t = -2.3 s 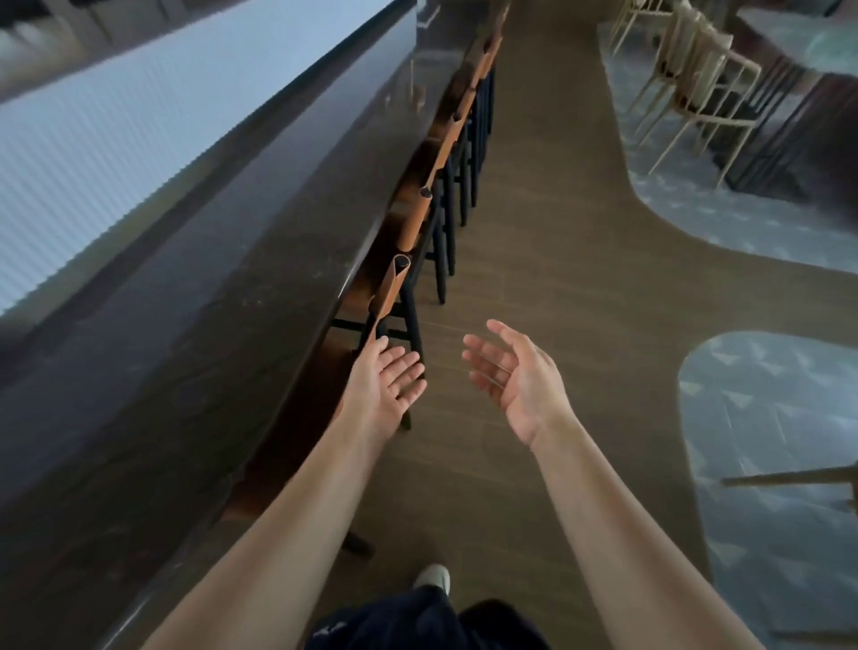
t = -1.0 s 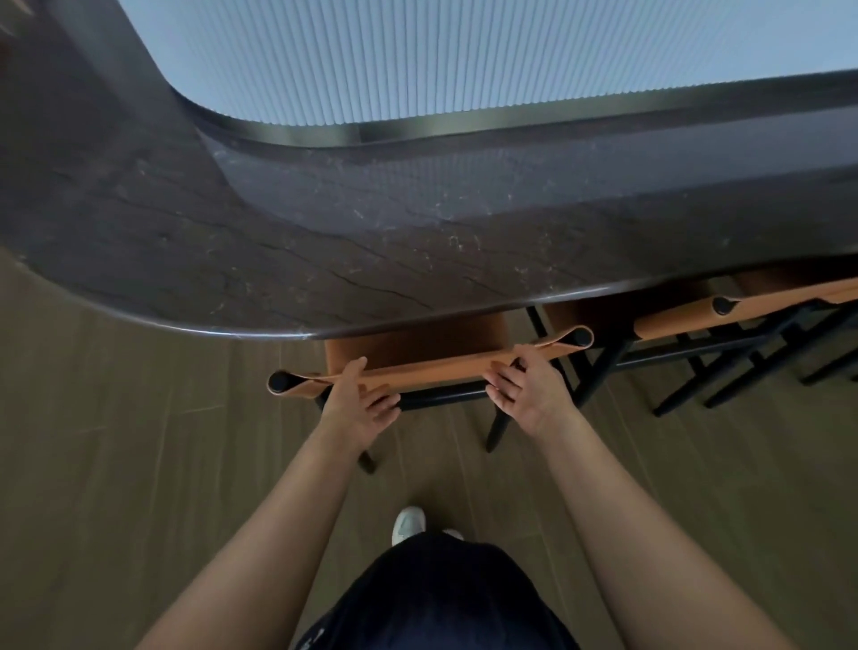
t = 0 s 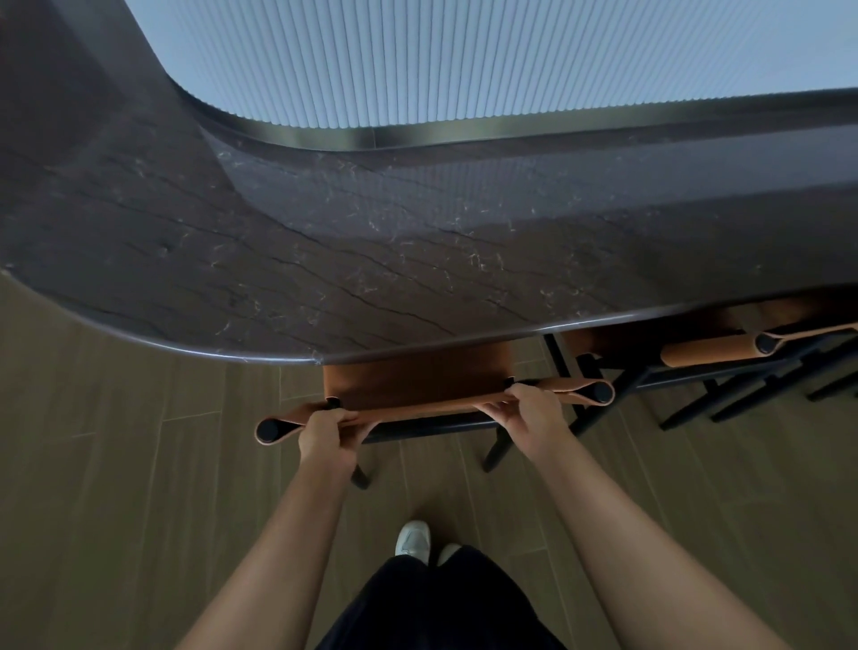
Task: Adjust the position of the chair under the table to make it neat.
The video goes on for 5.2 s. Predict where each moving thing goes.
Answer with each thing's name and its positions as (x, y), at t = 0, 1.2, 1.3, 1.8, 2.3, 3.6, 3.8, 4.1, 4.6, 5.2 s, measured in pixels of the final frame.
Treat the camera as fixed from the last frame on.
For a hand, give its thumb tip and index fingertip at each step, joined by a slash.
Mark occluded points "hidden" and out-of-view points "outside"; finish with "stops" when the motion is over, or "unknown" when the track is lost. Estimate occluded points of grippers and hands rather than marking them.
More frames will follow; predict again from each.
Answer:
tan leather chair with black legs: (432, 409) (427, 391) (427, 390) (408, 403) stops
tan leather chair with black legs: (775, 346) (775, 346) (775, 346) (775, 346) (775, 346) (775, 346) (788, 341) (779, 349) (782, 344) (808, 337)
left hand: (355, 419)/(350, 406) (390, 402)/(387, 398) (419, 408)/(414, 401) (685, 478)/(669, 465) (812, 420)/(811, 419) (781, 323)/(767, 330) (774, 345)/(770, 333) (751, 355)/(733, 344) (753, 344)/(745, 335) (772, 346)/(766, 338)
right hand: (501, 395)/(512, 383) (587, 386)/(571, 389) (633, 399)/(608, 402) outside outside outside outside (846, 332)/(839, 326) (839, 324)/(822, 319) (856, 319)/(840, 312)

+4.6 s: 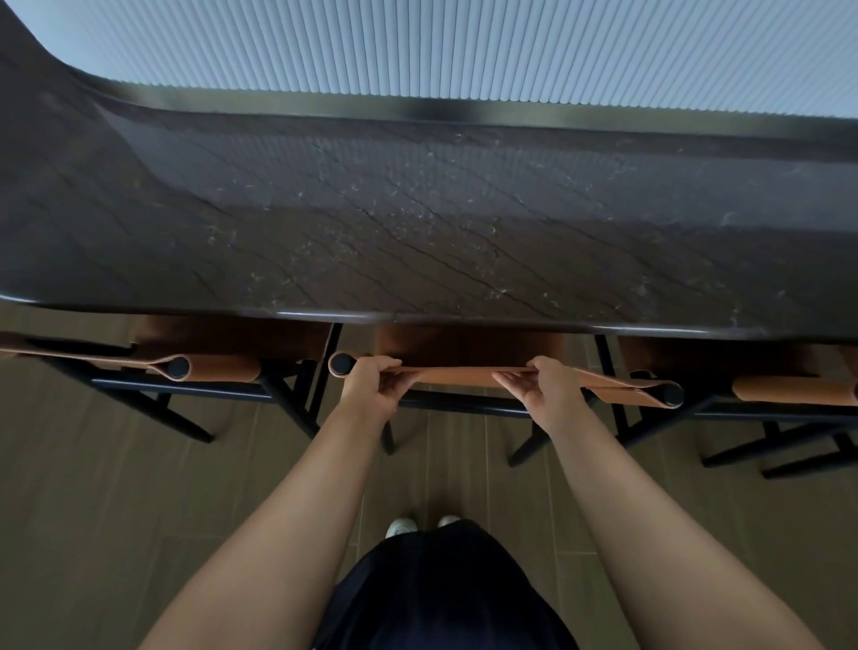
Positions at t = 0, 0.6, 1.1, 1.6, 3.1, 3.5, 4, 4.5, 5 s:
tan leather chair with black legs: (134, 369) (134, 369) (134, 369) (134, 369) (137, 355) (157, 358) (165, 358) (181, 365) (183, 361)
tan leather chair with black legs: (489, 378) (509, 376) (504, 371) (503, 376) stops
left hand: (403, 366)/(398, 355) (429, 373)/(424, 363) (416, 355)/(413, 351) (397, 348)/(397, 349) (141, 338)/(154, 343) (161, 356)/(173, 349) (172, 350)/(178, 340) (184, 353)/(194, 346) (177, 346)/(185, 345)
right hand: (519, 365)/(524, 358) (546, 365)/(544, 355) (539, 353)/(536, 353) (545, 359)/(541, 362) (185, 354)/(207, 360) (204, 353)/(234, 347) (216, 351)/(237, 346) (229, 354)/(259, 349) (231, 341)/(243, 356)

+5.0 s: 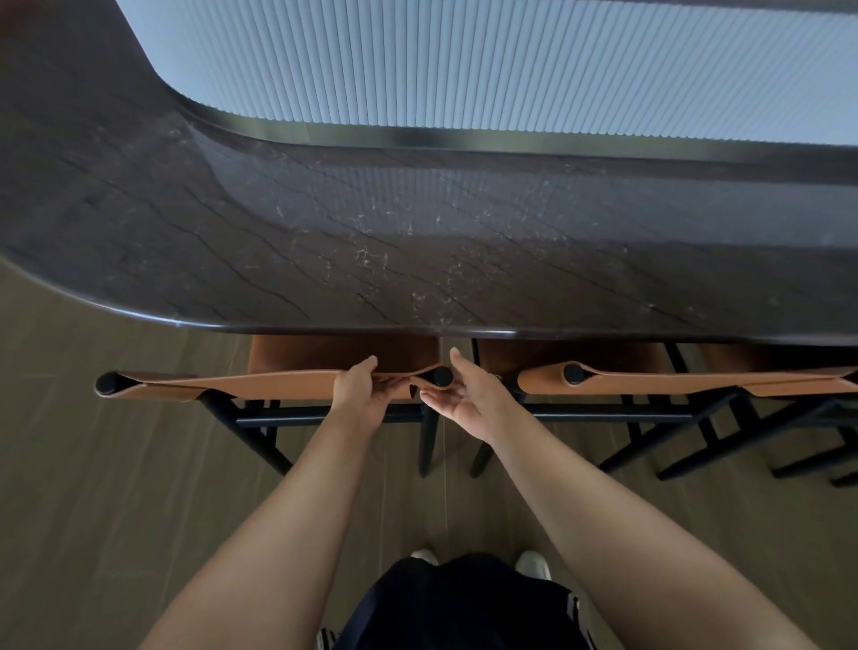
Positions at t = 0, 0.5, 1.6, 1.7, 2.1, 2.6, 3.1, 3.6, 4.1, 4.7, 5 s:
tan leather chair with black legs: (279, 386) (302, 362) (302, 362) (302, 362) (302, 362) hidden hidden hidden hidden hidden hidden
left hand: (380, 362)/(378, 361) (400, 366)/(399, 370) (811, 441)/(817, 428) (857, 427)/outside outside outside outside outside outside outside outside
right hand: (443, 354)/(438, 369) (569, 356)/(528, 352) outside outside outside outside outside outside outside outside outside

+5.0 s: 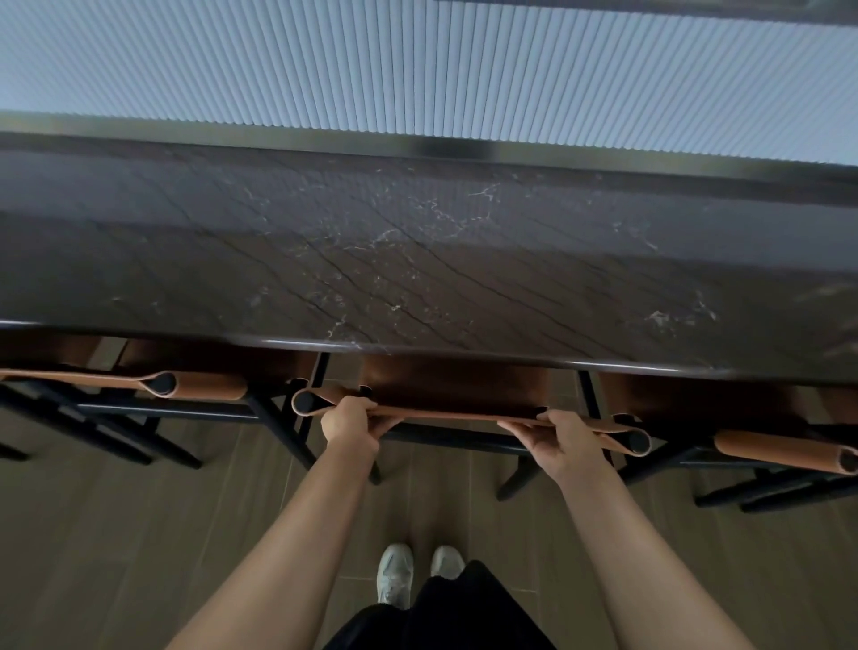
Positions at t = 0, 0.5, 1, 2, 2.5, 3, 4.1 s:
tan leather chair with black legs: (463, 417) (478, 411) (453, 401) (441, 401) stops
left hand: (376, 412)/(368, 399) (393, 406)/(385, 395) (370, 397)/(362, 383) (417, 383)/(417, 393) (496, 402)/(498, 409) (750, 531)/(738, 518) outside/(849, 463)
right hand: (533, 418)/(539, 402) (546, 411)/(552, 395) (522, 400)/(527, 391) (562, 419)/(546, 416) (720, 485)/(685, 461) outside outside

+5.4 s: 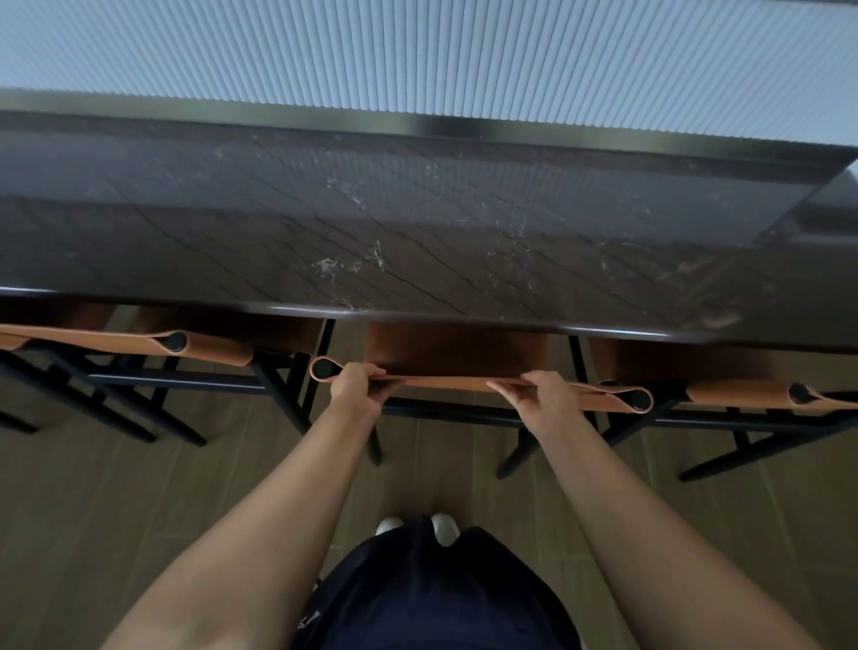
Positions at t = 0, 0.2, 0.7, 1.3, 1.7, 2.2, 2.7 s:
left hand: (381, 381)/(377, 366) (374, 362)/(371, 349) (390, 367)/(385, 355) (388, 353)/(386, 349) (385, 372)/(380, 358) (379, 363)/(375, 352) (394, 348)/(396, 358)
right hand: (517, 377)/(526, 366) (510, 363)/(521, 353) (523, 363)/(528, 353) (522, 359)/(522, 354) (519, 372)/(523, 363) (513, 361)/(516, 355) (529, 366)/(522, 369)

